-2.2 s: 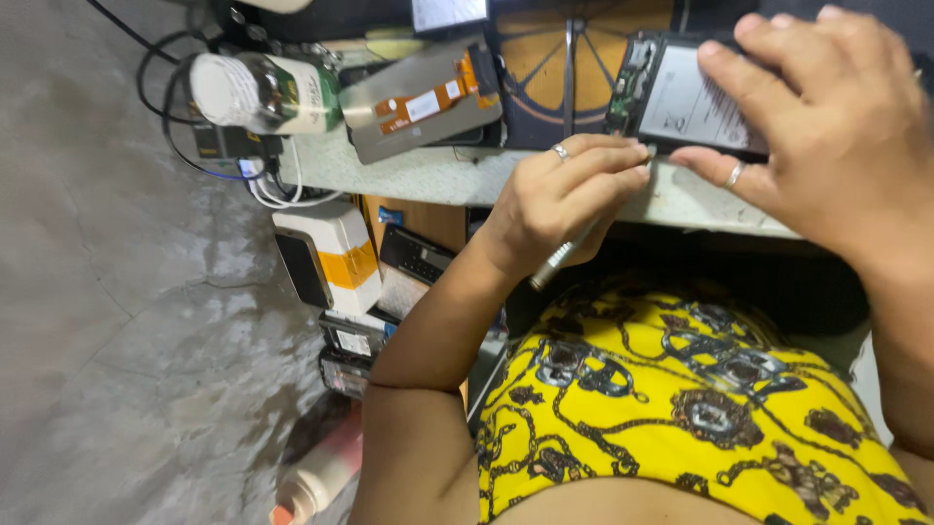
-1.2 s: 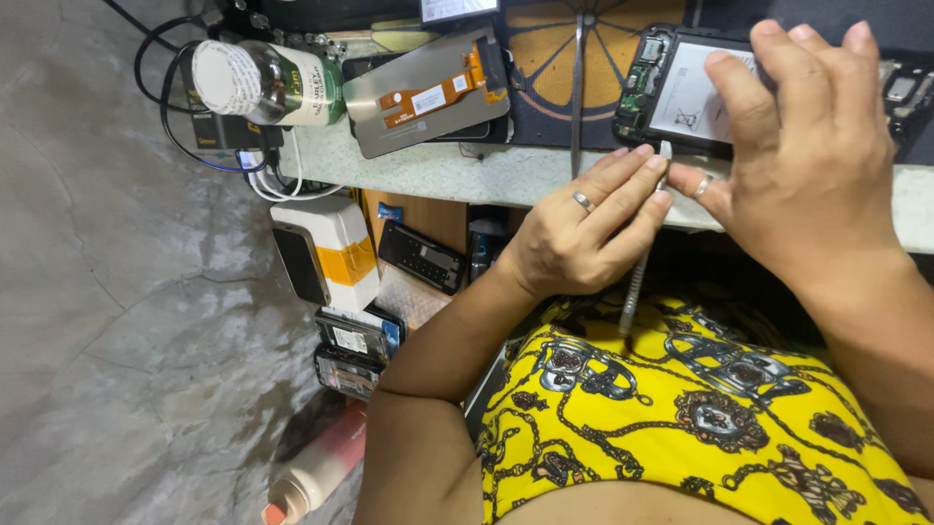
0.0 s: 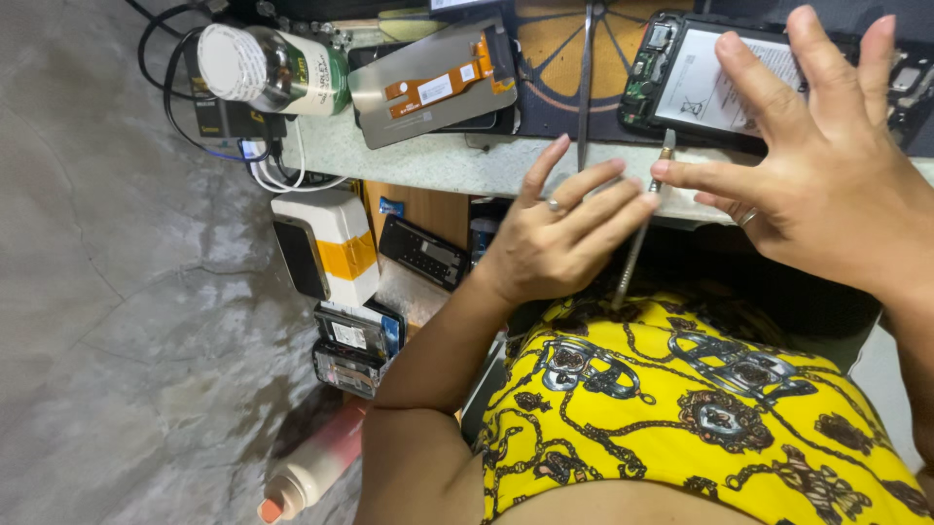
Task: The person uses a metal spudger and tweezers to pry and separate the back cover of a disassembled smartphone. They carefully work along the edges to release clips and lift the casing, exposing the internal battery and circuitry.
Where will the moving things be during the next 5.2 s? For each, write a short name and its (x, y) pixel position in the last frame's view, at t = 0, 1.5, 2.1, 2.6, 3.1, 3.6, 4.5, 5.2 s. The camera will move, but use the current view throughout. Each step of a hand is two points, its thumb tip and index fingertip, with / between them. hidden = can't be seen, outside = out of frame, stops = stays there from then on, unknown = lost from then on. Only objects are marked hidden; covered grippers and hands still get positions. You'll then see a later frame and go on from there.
craft knife with ribbed metal handle: (644, 220) (637, 207) (640, 208) (643, 211) (648, 211) (652, 213) (637, 225) (721, 19)
flat metal spudger: (585, 88) (579, 151) (588, 146) (588, 150) (584, 148) (586, 148) (596, 148) (584, 173)
left hand: (617, 229)/(646, 195) (546, 188)/(575, 138) (557, 182)/(580, 136) (551, 192)/(588, 143) (559, 168)/(600, 134) (562, 170)/(606, 133) (580, 167)/(608, 138) (574, 184)/(596, 161)
right hand: (712, 201)/(670, 170) (675, 219)/(654, 165) (673, 221)/(652, 164) (673, 224)/(652, 167) (686, 227)/(659, 168) (681, 220)/(658, 170) (671, 183)/(646, 197) (772, 98)/(795, 48)

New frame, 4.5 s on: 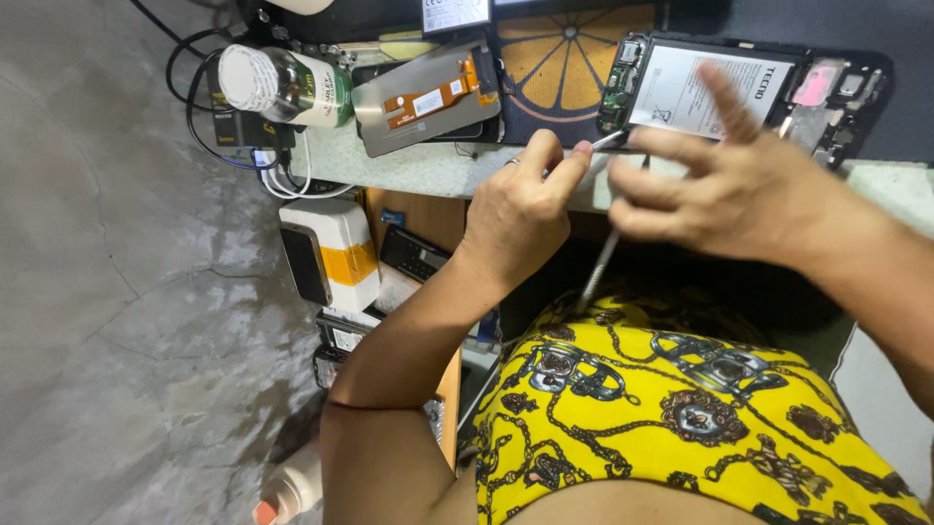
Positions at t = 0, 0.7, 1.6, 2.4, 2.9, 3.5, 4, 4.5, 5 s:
opened black smartphone with silver battery: (740, 98) (740, 98) (708, 125) (708, 128) (713, 134) (714, 136) stops
craft knife with ribbed metal handle: (616, 230) (688, 38) (668, 66) stops
flat metal spudger: (575, 156) (565, 178) (561, 186) (562, 191) (575, 197) (572, 198) (584, 205) (589, 197) (580, 189)
left hand: (563, 175)/(588, 148) (557, 191)/(577, 170) (555, 191)/(573, 185) (560, 193)/(578, 180) (565, 208)/(588, 189) (560, 212)/(586, 187) (577, 228)/(591, 187) (572, 235)/(590, 187) (554, 220)/(582, 186)
right hand: (650, 191)/(627, 204) (743, 110)/(761, 63) (680, 181)/(695, 110) (686, 177)/(708, 121) (692, 188)/(709, 125) (689, 189)/(703, 127) (698, 186)/(717, 125) (694, 201)/(719, 112) (687, 201)/(707, 114)

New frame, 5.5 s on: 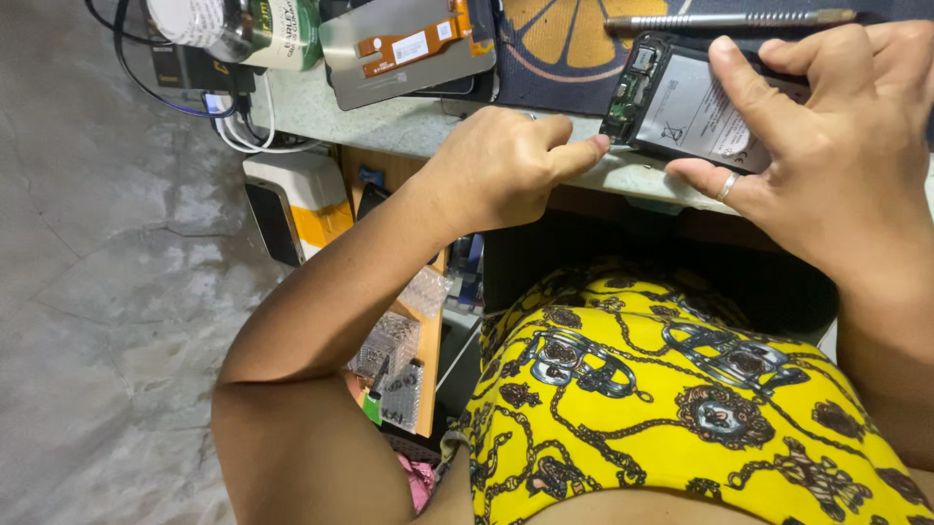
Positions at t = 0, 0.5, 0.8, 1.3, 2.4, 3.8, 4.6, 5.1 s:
opened black smartphone with silver battery: (737, 114) (737, 109) (736, 118) (715, 105) (696, 102) (707, 109) (693, 104) (703, 111)
flat metal spudger: (589, 159) (587, 158) (591, 162) (583, 173) (559, 175) (590, 174) (572, 171) (583, 165)
left hand: (548, 169)/(603, 147) (560, 181)/(604, 149) (557, 189)/(601, 158) (549, 210)/(590, 164) (536, 200)/(564, 176) (562, 197)/(596, 174) (539, 200)/(580, 163) (549, 189)/(593, 164)
right hand: (700, 174)/(740, 81) (700, 175)/(739, 74) (680, 173)/(722, 55) (655, 169)/(665, 52) (653, 169)/(667, 60) (653, 169)/(661, 55) (672, 167)/(681, 71) (675, 174)/(684, 71)

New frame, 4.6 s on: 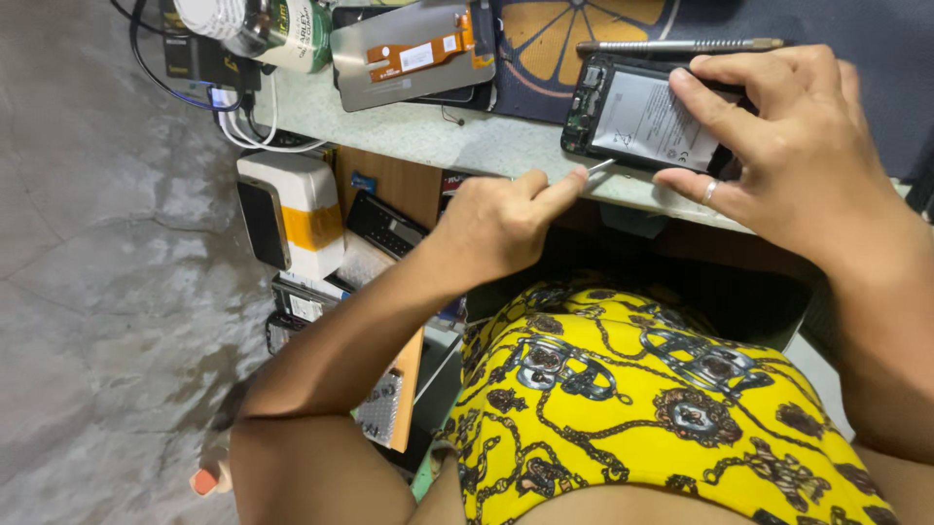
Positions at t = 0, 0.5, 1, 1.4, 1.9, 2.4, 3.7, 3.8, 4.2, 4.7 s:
opened black smartphone with silver battery: (693, 122) (703, 130) (707, 128) (715, 123) (715, 130) (709, 120) (679, 115) (673, 106) stops
flat metal spudger: (576, 179) (587, 175) (597, 183) (598, 177) (609, 181) (622, 194) (596, 176) (594, 168) (591, 166) (602, 172)
left hand: (542, 205)/(585, 172) (552, 195)/(596, 173) (559, 207)/(600, 177) (559, 209)/(601, 176) (568, 203)/(614, 179) (589, 221)/(623, 185) (564, 201)/(602, 174) (565, 196)/(595, 168) (571, 187)/(590, 169) (586, 189)/(601, 165)
right hand: (670, 181)/(685, 91) (673, 187)/(688, 91) (672, 186)/(690, 85) (673, 182)/(696, 79) (682, 189)/(695, 91) (675, 179)/(695, 82) (656, 171)/(673, 75) (657, 166)/(676, 70) (648, 157)/(672, 60) (648, 161)/(668, 64)

